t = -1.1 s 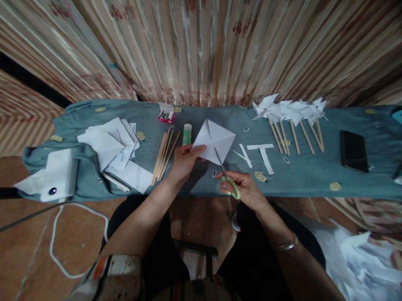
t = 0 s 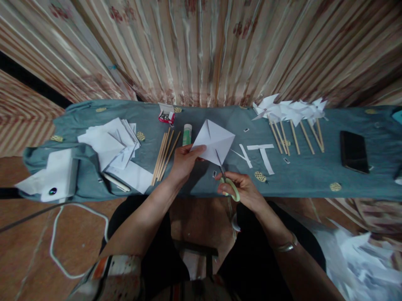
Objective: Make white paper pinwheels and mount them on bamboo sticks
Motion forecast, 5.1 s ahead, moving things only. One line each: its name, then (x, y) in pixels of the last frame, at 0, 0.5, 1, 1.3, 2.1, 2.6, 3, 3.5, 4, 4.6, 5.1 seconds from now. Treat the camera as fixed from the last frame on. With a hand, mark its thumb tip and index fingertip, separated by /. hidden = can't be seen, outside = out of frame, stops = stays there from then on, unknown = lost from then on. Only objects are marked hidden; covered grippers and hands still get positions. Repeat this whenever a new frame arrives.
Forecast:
white paper square for a pinwheel: (212, 141) (211, 143) (227, 170) (229, 166) (230, 153) (210, 135) (214, 140) (216, 141) (215, 140) (216, 142) (217, 143)
green-handled scissors: (225, 178) (248, 164) (255, 159) (257, 158) (253, 159) (231, 175) stops
left hand: (207, 147)/(206, 148) (205, 147)/(203, 148) (223, 170)/(219, 168) (225, 164)/(221, 158) (223, 157)/(218, 161) (204, 141)/(201, 144) (208, 145)/(206, 148) (210, 147)/(207, 151) (209, 146)/(207, 150) (210, 148)/(208, 152) (211, 149)/(208, 154)
right hand: (215, 190)/(215, 183) (240, 171)/(236, 166) (237, 168)/(241, 161) (239, 164)/(245, 157) (234, 165)/(241, 158) (227, 185)/(218, 178) (225, 185)/(219, 181) (224, 184)/(217, 180) stops

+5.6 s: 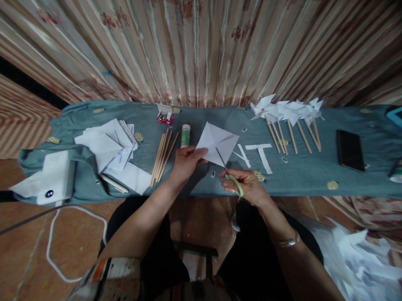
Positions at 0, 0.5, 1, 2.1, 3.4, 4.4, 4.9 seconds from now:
white paper square for a pinwheel: (216, 143) (213, 141) (218, 149) (217, 160) stops
green-handled scissors: (228, 175) (230, 178) (248, 163) (247, 152) (246, 156) stops
green and white glue stick: (185, 136) (185, 136) (185, 136) (185, 136) (211, 159) (240, 148) (237, 148)
white glue stick cap: (186, 150) (186, 150) (186, 150) (186, 150) (194, 164) (193, 155) (187, 158)
left hand: (209, 150)/(207, 155) (209, 148)/(206, 150) (213, 154)/(210, 156) (189, 154)/(188, 149) (205, 169)/(203, 157) (198, 158)/(199, 151) (216, 174)/(220, 164)
right hand: (220, 186)/(220, 180) (219, 189)/(219, 183) (248, 170)/(255, 162) (249, 162)/(257, 155) (213, 157)/(212, 157) (235, 146)/(236, 150) (226, 152)/(231, 152)

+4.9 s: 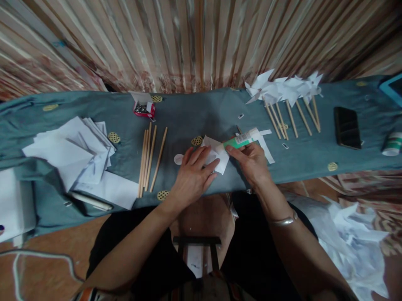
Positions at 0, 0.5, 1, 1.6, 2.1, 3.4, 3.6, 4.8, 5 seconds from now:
green and white glue stick: (239, 141) (229, 142) (220, 142) (218, 145) (220, 147) (221, 144) (221, 143) (242, 133) (247, 132)
right hand: (225, 147)/(230, 145) (215, 151)/(223, 143) (208, 151)/(217, 145) (206, 155)/(213, 144) (210, 158)/(216, 147) (212, 153)/(217, 142) (211, 153)/(217, 140) (223, 143)/(229, 136) (235, 135)/(238, 134)

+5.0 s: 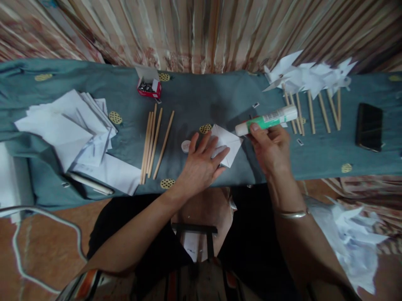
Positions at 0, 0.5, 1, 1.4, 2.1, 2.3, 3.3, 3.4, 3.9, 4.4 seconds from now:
green and white glue stick: (266, 121) (264, 129) (237, 139) (231, 142) (219, 145) (205, 146) (190, 137) stops
white glue stick cap: (186, 146) (187, 148) (197, 146) (200, 146) (196, 149) (187, 153) (175, 146) stops
left hand: (224, 169)/(227, 151) (187, 153)/(193, 141) (203, 152)/(197, 139) (206, 152)/(200, 139) (205, 156)/(201, 144) (201, 154)/(199, 143) (221, 162)/(222, 160) (221, 162)/(222, 159) (222, 163)/(223, 158) (221, 163)/(222, 162)
right hand: (252, 124)/(254, 124) (264, 124)/(256, 128) (239, 138)/(238, 139) (234, 141)/(233, 142) (220, 143)/(218, 144) (209, 144)/(208, 144) (238, 156)/(225, 150) (239, 157)/(226, 151) (236, 167)/(226, 152) (238, 167)/(229, 154)

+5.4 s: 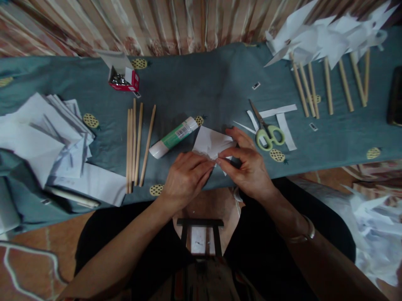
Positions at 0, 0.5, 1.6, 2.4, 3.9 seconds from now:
white paper square for a pinwheel: (212, 147) (211, 147) (208, 146) (211, 151) (214, 163)
left hand: (213, 168)/(214, 166) (213, 166)/(213, 163) (211, 166)/(212, 165) (213, 173)/(213, 167) (214, 184)/(219, 177)
right hand: (219, 159)/(217, 161) (216, 157)/(217, 160) (218, 162)/(207, 158) (235, 163)/(223, 156) (224, 167)/(220, 168)

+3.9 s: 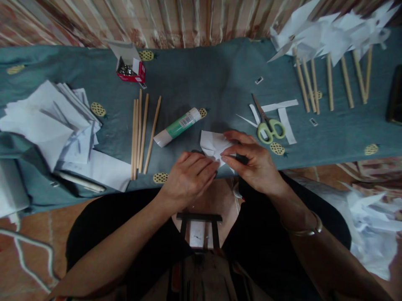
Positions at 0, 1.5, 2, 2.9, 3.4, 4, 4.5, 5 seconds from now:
left hand: (215, 173)/(219, 166) (217, 172)/(221, 169) (217, 172)/(220, 169) (216, 169)/(218, 167) (207, 159)/(211, 156) (217, 168)/(215, 164) (213, 167)/(211, 167) (213, 172)/(212, 174)
right hand: (224, 157)/(221, 159) (221, 156)/(220, 156) (223, 157)/(215, 158) (234, 157)/(218, 153) (237, 155)/(225, 147) (236, 160)/(223, 155) (238, 162)/(227, 154) (228, 167)/(226, 166)

